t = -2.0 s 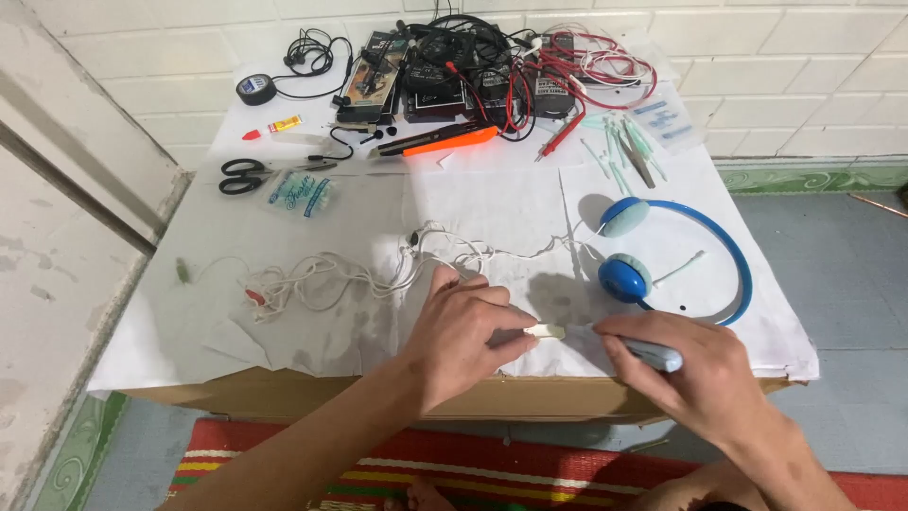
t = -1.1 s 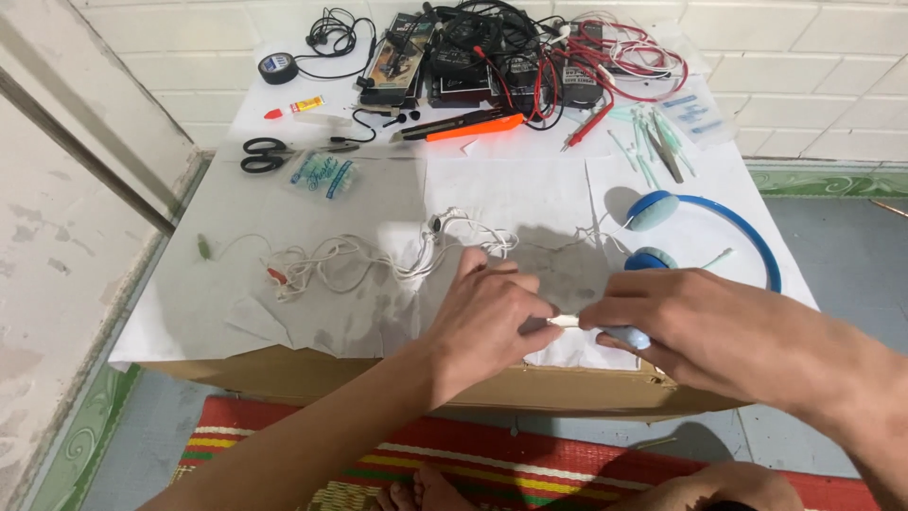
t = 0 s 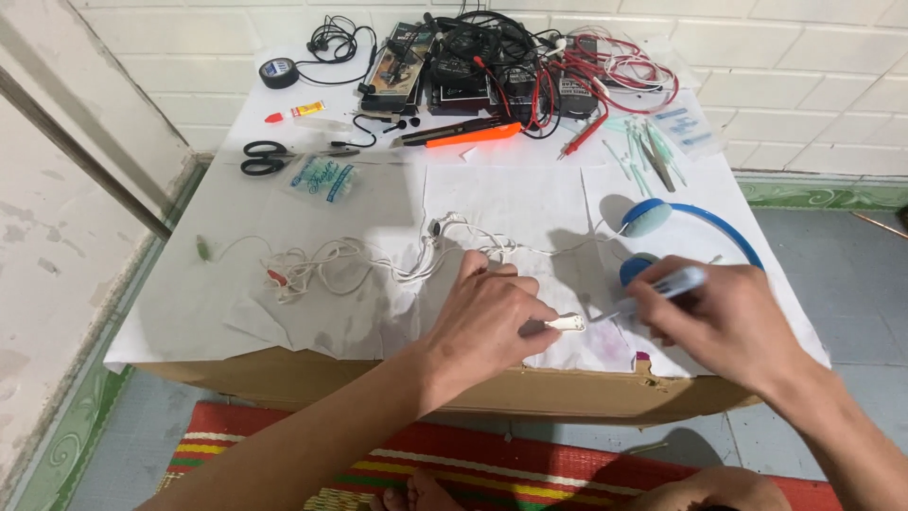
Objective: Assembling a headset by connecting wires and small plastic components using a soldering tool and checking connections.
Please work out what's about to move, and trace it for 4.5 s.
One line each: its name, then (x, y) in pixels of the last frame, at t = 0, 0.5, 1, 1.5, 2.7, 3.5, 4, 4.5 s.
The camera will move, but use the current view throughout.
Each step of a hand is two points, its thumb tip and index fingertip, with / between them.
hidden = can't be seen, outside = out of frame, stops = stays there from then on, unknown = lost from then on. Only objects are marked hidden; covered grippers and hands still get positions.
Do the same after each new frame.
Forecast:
light blue craft knife: (655, 292) (657, 311) (717, 314) (629, 371) (618, 341) (616, 357) (619, 330) (630, 369)
plain white plastic casing half: (566, 324) (566, 323) (570, 323) (557, 316) (557, 312) (556, 307) (547, 312) (555, 309)
left hand: (558, 336)/(549, 322) (551, 334)/(547, 323) (559, 326)/(539, 342) (540, 310)/(533, 323) (544, 325)/(536, 333) (538, 318)/(547, 320) (558, 365)/(524, 359) (555, 360)/(514, 359)
right hand: (640, 300)/(637, 295) (628, 324)/(619, 310) (693, 317)/(691, 299) (607, 377)/(613, 368) (601, 351)/(605, 337) (587, 357)/(594, 346) (595, 336)/(594, 322) (600, 372)/(604, 356)

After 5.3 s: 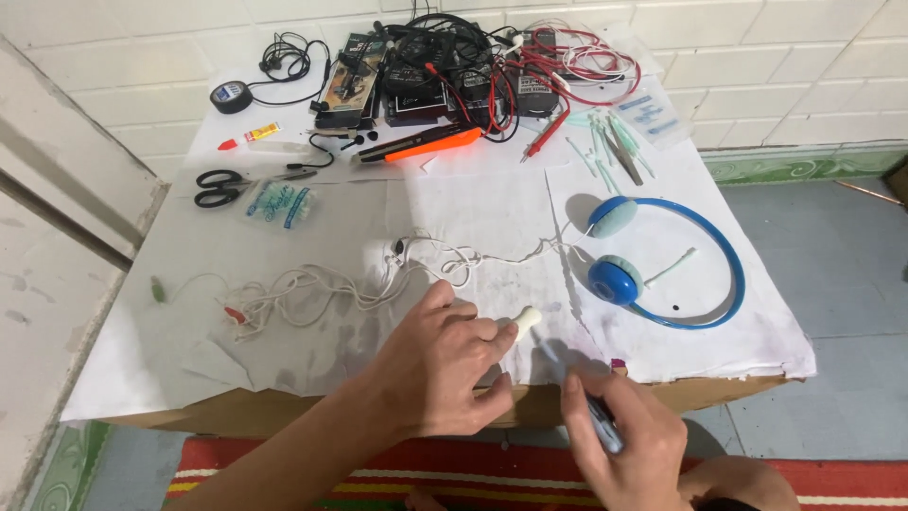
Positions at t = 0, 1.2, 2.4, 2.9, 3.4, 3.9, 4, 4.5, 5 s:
light blue craft knife: (590, 406) (584, 370) (593, 361) (590, 372) (587, 409) (605, 372) (623, 367) (588, 376) (571, 363)
left hand: (498, 371)/(513, 329) (558, 459)/(508, 358) (541, 415)/(507, 331) (503, 323)/(506, 338) (494, 314)/(504, 325) (494, 317)/(499, 332) (492, 322)/(497, 335) (486, 322)/(503, 330) (514, 358)/(489, 370)
right hand: (570, 389)/(575, 387) (562, 376)/(569, 362) (568, 361)/(575, 347) (577, 378)/(584, 364) (560, 381)/(565, 371) (577, 376)/(580, 363) (589, 372)/(593, 356) (563, 358)/(568, 352) (545, 354)/(548, 342)

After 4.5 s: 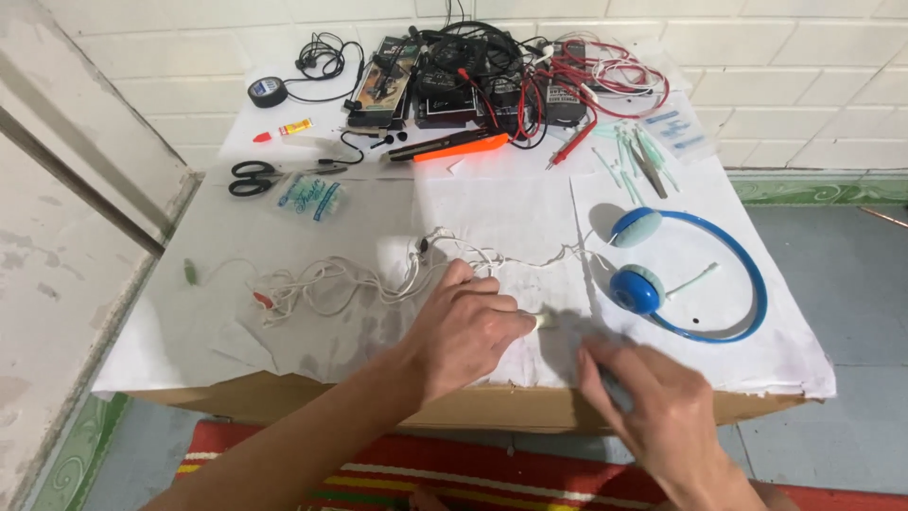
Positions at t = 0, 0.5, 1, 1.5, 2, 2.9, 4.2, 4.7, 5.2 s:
light blue craft knife: (607, 380) (592, 366) (600, 371) (654, 380) (623, 376) (584, 340) (580, 336) (606, 352) (569, 358)
plain white plastic casing half: (536, 321) (542, 322) (527, 322) (539, 297) stops
white plastic casing half with hole: (484, 311) (484, 311) (484, 311) (484, 311) (477, 315) (487, 328) (497, 329) (509, 339) (494, 343)
left hand: (508, 323)/(524, 331) (536, 358)/(510, 369) (532, 379)/(499, 374) (494, 319)/(526, 266) (465, 327)/(463, 313) (478, 332)/(475, 331) (483, 336)/(478, 332) (479, 359)/(493, 325) (481, 345)/(484, 343)
right hand: (583, 361)/(588, 356) (566, 356)/(569, 345) (574, 360)/(577, 359) (625, 356)/(637, 358) (596, 373)/(605, 361) (570, 361)/(557, 335) (567, 354)/(542, 344) (584, 365)/(564, 341) (556, 372)/(532, 353)

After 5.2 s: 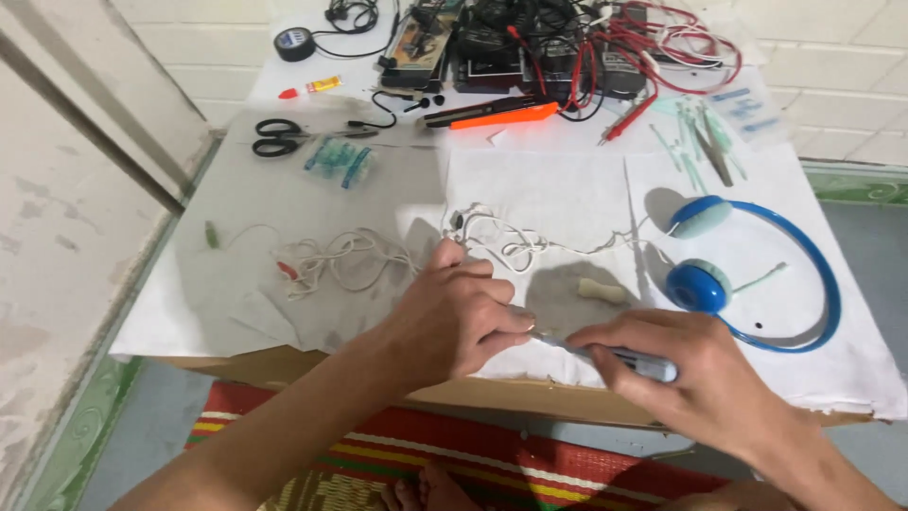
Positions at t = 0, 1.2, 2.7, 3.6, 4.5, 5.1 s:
light blue craft knife: (621, 358) (732, 344) (615, 370) (628, 317) (620, 351) (633, 351)
white plastic casing half with hole: (536, 334) (551, 341) (548, 330) (548, 286) (550, 291) (554, 292)
left hand: (522, 335)/(524, 332) (539, 333)/(531, 335) (530, 339)/(515, 358) (534, 289)/(531, 277) (541, 334)/(534, 290) (533, 334)/(520, 296)
right hand: (605, 372)/(579, 349) (687, 353)/(682, 321) (596, 375)/(591, 356) (609, 332)/(600, 301) (592, 346)/(596, 323) (604, 355)/(605, 329)

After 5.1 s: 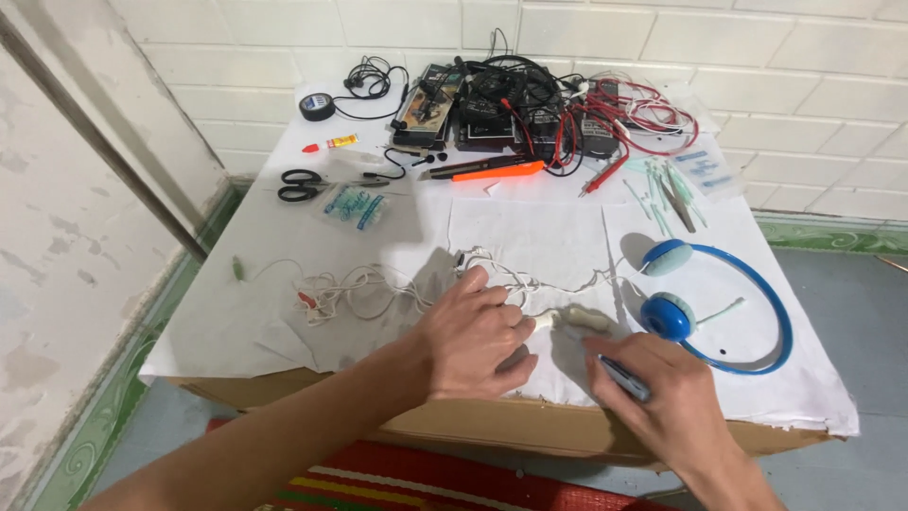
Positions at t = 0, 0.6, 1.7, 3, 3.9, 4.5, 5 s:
light blue craft knife: (616, 372) (597, 382) (597, 393) (635, 364) (673, 407) (569, 225) (557, 201)
left hand: (527, 358)/(514, 325) (521, 351)/(523, 322) (508, 350)/(525, 321) (523, 367)/(499, 341) (528, 352)/(541, 334) (425, 209)/(434, 179) (446, 261)/(427, 258)
right hand: (591, 376)/(591, 353) (575, 384)/(570, 365) (574, 380)/(576, 377) (609, 369)/(599, 343) (656, 415)/(651, 388) (581, 227)/(573, 205) (720, 377)/(715, 322)

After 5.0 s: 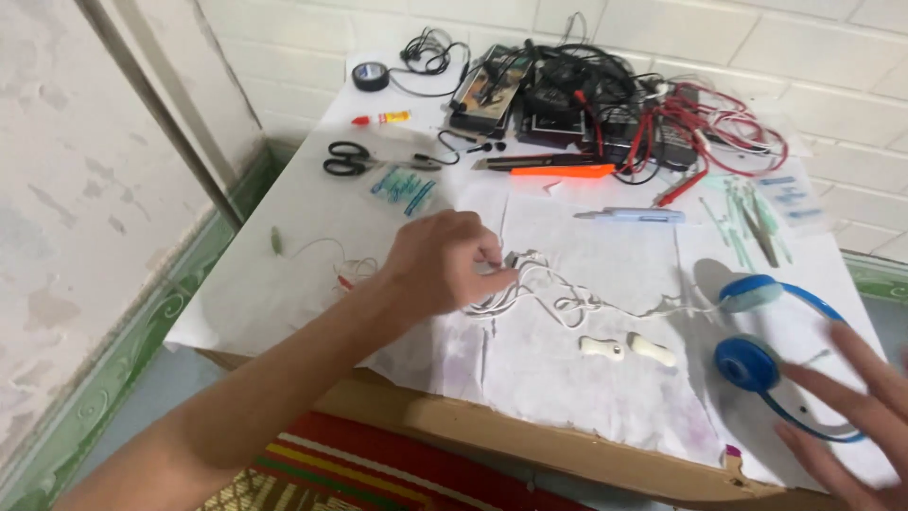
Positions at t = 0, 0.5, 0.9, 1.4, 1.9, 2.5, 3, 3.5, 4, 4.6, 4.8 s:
plain white plastic casing half: (651, 349) (651, 349) (651, 349) hidden hidden (651, 356) (669, 358) (613, 258) (579, 262) (536, 266) (536, 266)
white headset cable with small circuit board: (514, 270) (515, 266) (527, 266) (543, 265) (544, 240) (567, 237) (562, 242) (557, 237) (544, 238) (553, 219) (556, 222)
left hand: (506, 273)/(486, 268) (495, 283)/(492, 277) (508, 268)/(507, 265) (524, 263)/(524, 265) (521, 232)/(526, 235) (539, 230)/(545, 228) (535, 237)/(542, 237) (533, 231)/(539, 231) (521, 222)/(526, 230) stops
right hand: (787, 440)/(792, 380) (747, 505)/(718, 470) (684, 449)/(688, 411) (591, 315)/(596, 292) (577, 341)/(561, 327) (649, 387)/(646, 347) (693, 388)/(678, 375) (637, 269)/(639, 264) (582, 230)/(579, 234) (590, 237)/(569, 240) (606, 233)/(585, 240)

